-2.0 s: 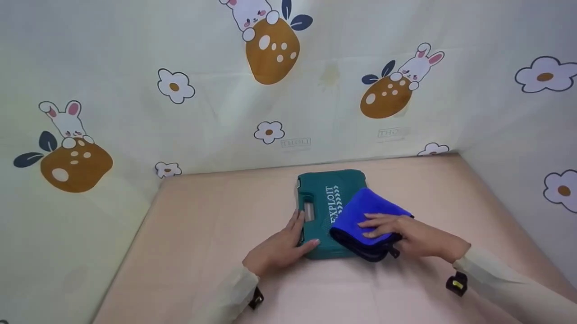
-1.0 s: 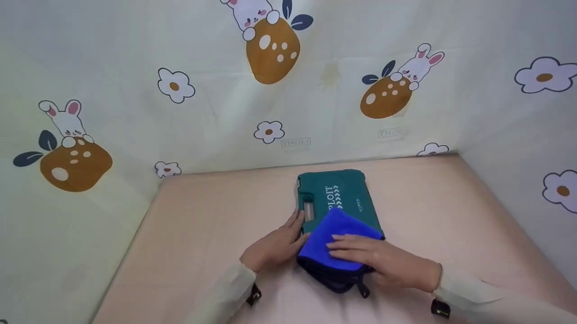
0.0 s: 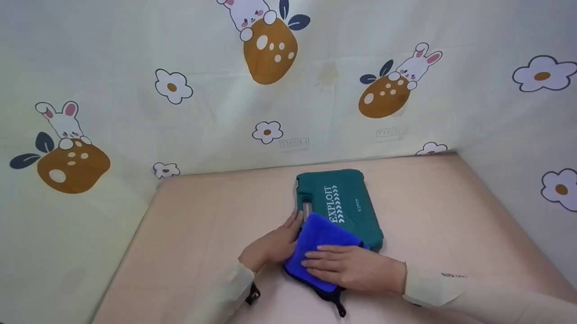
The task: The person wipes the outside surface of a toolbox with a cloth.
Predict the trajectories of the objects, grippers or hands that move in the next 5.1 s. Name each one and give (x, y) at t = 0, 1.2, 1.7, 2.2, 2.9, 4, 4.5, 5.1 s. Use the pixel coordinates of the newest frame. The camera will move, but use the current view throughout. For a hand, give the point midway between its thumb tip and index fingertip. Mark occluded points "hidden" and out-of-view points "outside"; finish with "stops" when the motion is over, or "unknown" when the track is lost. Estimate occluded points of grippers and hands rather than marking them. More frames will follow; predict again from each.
blue cloth with black trim: (321, 256) (340, 256) (352, 255) (364, 254) (385, 252) (411, 229) (407, 207) (403, 190)
right hand: (313, 278) (333, 278) (345, 277) (357, 276) (377, 272) (413, 229) (416, 202) (407, 187)

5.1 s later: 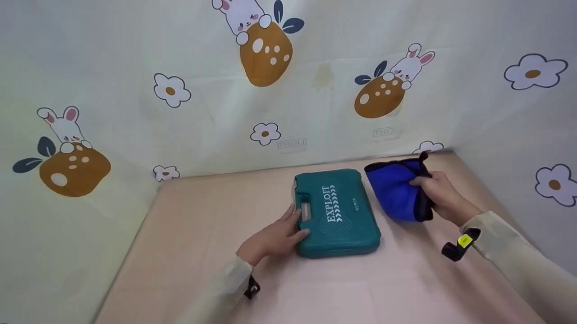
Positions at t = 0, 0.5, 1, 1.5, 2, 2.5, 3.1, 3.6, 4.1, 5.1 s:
blue cloth with black trim: (399, 188) (373, 174) (336, 175) (324, 176) (307, 181) (276, 183) (258, 174) (266, 179) (284, 176) (284, 184)
left hand: (302, 221) (312, 182) (339, 169) (325, 167) (292, 174) (260, 176) (246, 168) (258, 176) (284, 174) (282, 192)
right hand: (403, 185) (375, 169) (332, 169) (326, 167) (344, 201) (359, 229) (358, 229) unknown

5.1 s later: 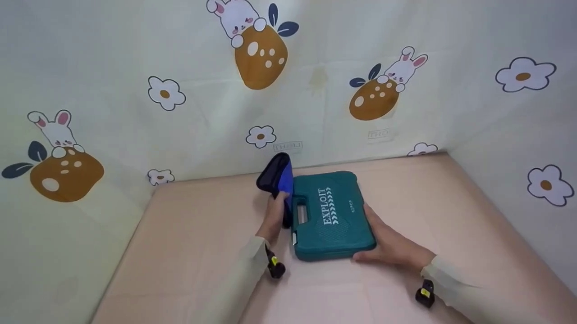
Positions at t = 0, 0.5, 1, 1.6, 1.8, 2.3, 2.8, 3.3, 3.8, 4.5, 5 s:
blue cloth with black trim: (279, 186) (279, 194) (281, 200) (282, 206) (282, 210) (281, 215) (280, 215) (270, 196) (304, 189) (315, 189) (333, 184)
left hand: (278, 195) (280, 203) (280, 212) (282, 220) (283, 225) (284, 228) (281, 227) (270, 203) (304, 183) (318, 184) (314, 186)

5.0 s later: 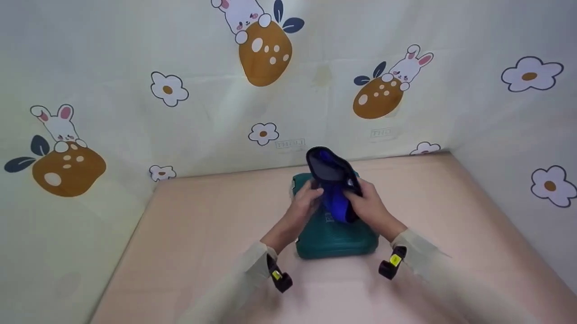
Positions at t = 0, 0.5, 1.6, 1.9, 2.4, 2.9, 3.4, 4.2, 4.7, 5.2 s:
green plastic toolbox: (334, 214) (334, 214) (307, 208) (296, 208) (324, 208) (338, 214) (341, 219) stops
blue cloth with black trim: (335, 182) (372, 181) (399, 174) (403, 172) (402, 169) (412, 172) (412, 177) (404, 181) stops
left hand: (317, 184) (285, 202) (280, 187) (291, 178) (333, 180) (361, 195) (371, 208) (375, 220) (375, 239) (331, 244)
right hand: (337, 188) (375, 182) (401, 173) (405, 172) (404, 169) (414, 173) (415, 179) (406, 182) stops

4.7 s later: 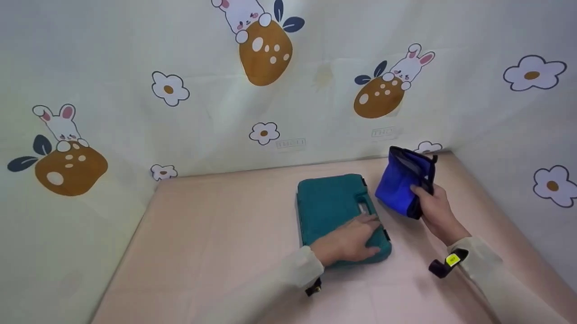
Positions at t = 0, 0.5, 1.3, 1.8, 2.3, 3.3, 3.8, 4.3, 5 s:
blue cloth with black trim: (406, 181) (403, 181) (388, 172) (356, 163) (327, 180) (321, 185) (322, 185) (322, 185) (327, 184)
left hand: (376, 239) (332, 243) (314, 241) stops
right hand: (409, 183) (406, 183) (390, 175) (358, 168) (328, 174) (314, 194) (315, 195) (317, 196) (325, 195)

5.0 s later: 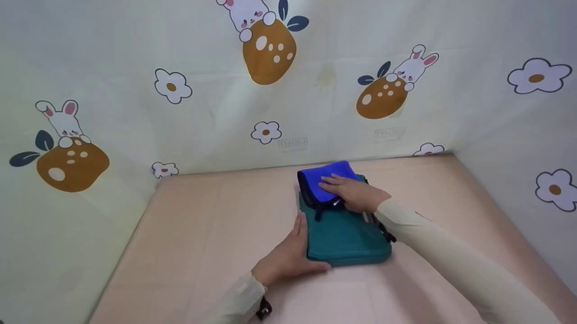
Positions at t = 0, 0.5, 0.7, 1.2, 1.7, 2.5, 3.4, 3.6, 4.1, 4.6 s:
blue cloth with black trim: (328, 184) (339, 184) (343, 183) (349, 182) (356, 182) (360, 185) (351, 189) (348, 190) (340, 193) (332, 197)
right hand: (326, 195) (336, 194) (340, 194) (348, 192) (356, 191) (355, 194) (343, 200) (339, 200) (332, 205) (326, 211)

